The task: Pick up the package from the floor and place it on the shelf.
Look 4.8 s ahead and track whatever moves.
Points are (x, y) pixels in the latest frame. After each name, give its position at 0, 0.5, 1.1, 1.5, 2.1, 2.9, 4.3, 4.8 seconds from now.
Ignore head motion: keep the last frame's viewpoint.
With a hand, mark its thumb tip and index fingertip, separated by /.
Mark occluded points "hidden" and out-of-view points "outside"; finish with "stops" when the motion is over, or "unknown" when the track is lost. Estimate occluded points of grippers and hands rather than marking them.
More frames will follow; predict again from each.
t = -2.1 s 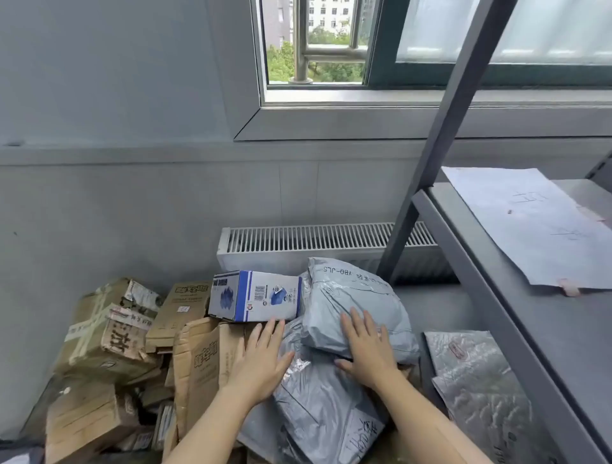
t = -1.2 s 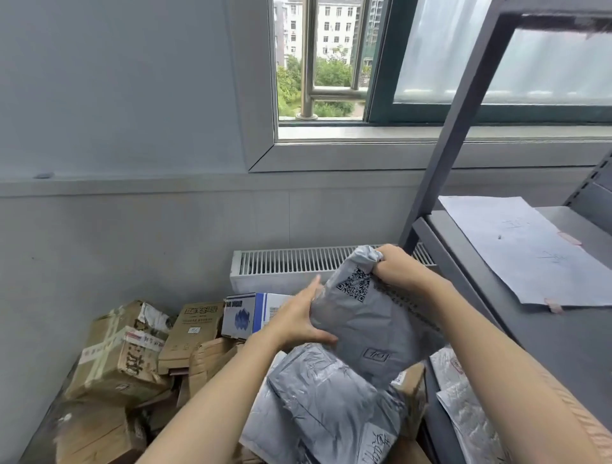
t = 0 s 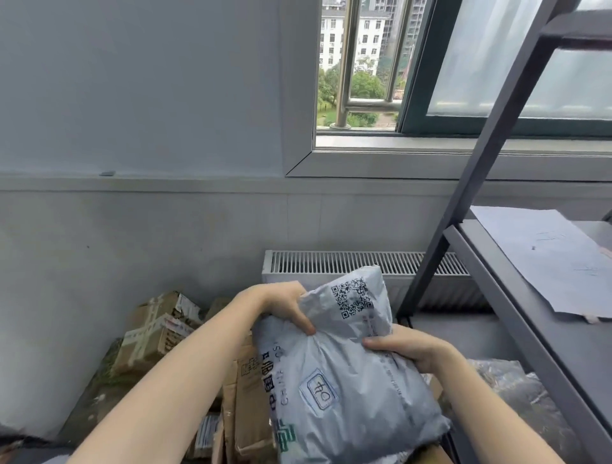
light gray China Post mailer bag labeled 04: (342, 373) (339, 300) (289, 302) (280, 309) (276, 277) (206, 306) hidden hidden
crumpled dark gray mailer bag: (361, 410) (361, 410) (361, 410) (361, 410) (416, 328) (355, 313) hidden hidden
left hand: (313, 329)/(316, 318) (322, 314)/(319, 327) (266, 326)/(266, 323) (257, 336)/(257, 334) (255, 302)/(255, 301) (185, 342)/(190, 341) unknown
right hand: (356, 354)/(349, 341) (347, 323)/(334, 332) outside/(393, 391) (386, 444)/(357, 401) (422, 361)/(417, 355) (361, 336)/(352, 328) unknown

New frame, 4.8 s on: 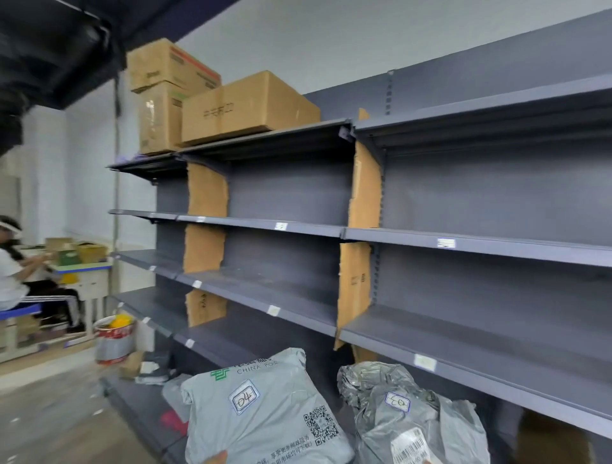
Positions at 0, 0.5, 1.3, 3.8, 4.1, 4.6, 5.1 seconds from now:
light gray China Post mailer bag labeled 04: hidden (136, 379) (182, 320) (260, 269) (251, 270) (203, 271) (139, 265)
crumpled dark gray mailer bag: hidden (279, 364) (276, 299) (319, 217) (322, 216) (301, 217) (301, 217)

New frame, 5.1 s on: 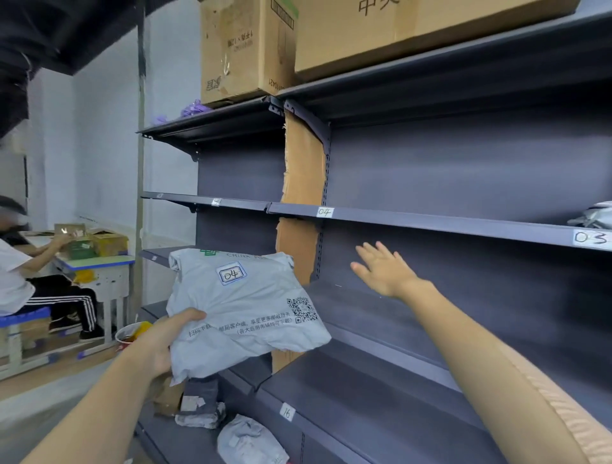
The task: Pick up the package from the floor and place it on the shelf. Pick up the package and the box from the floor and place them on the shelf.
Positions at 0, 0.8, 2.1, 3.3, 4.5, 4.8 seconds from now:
light gray China Post mailer bag labeled 04: (244, 308) (325, 188) (335, 195) (315, 196) hidden hidden
left hand: (207, 319)/(210, 320) (292, 186)/(292, 193) (324, 195)/(329, 197) (366, 190)/(371, 184) unknown
right hand: (354, 262)/(358, 244) (345, 262)/(352, 250) (349, 264)/(360, 256) (412, 284)/(432, 273) unknown

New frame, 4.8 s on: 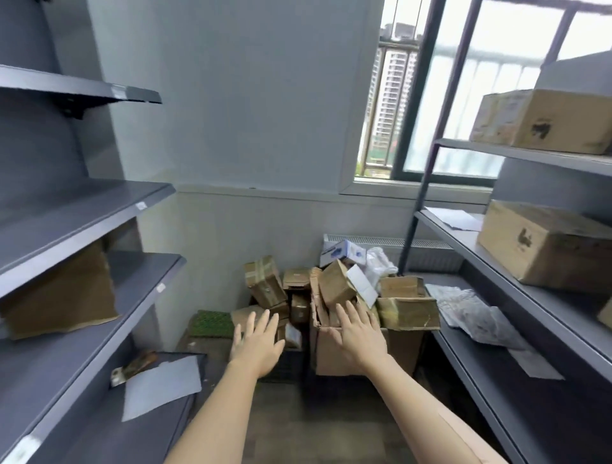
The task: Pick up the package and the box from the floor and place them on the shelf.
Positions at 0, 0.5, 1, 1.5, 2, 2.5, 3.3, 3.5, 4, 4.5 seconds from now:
white padded envelope labeled 03: (361, 285) (361, 285) (361, 285) (361, 285) (361, 285) (364, 273) (368, 250) (355, 239) (308, 252) (296, 259)
left hand: (283, 335)/(275, 307) (338, 297)/(334, 280) (354, 271)/(350, 259) (339, 263)/(336, 255) (332, 273)/(329, 265) (341, 265)/(337, 257) (354, 249)/(353, 251) (344, 241)/(342, 245) (302, 258)/(299, 262) (291, 266)/(291, 264)
right hand: (329, 322)/(337, 298) (374, 300)/(381, 287) (380, 277)/(384, 268) (361, 278)/(365, 271) (354, 296)/(360, 280) (372, 278)/(365, 276) (379, 242)/(377, 243) (365, 233)/(364, 236) (336, 285)/(339, 295) (339, 311)/(323, 303)

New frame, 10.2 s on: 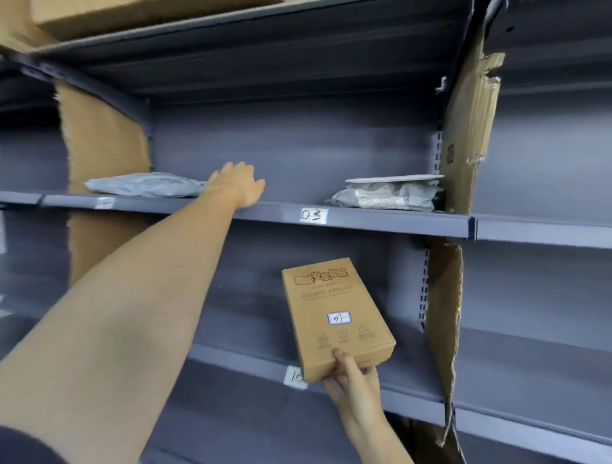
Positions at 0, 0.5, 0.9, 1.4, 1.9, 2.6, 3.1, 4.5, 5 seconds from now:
flat brown cardboard box labeled 07: (336, 317) (245, 369) (40, 400) outside outside outside outside outside outside
left hand: (259, 178)/(246, 168) (82, 392)/(66, 348) outside outside outside outside outside outside outside
right hand: (333, 353)/(340, 339) (238, 426)/(254, 393) outside/(57, 432) outside outside outside outside outside outside

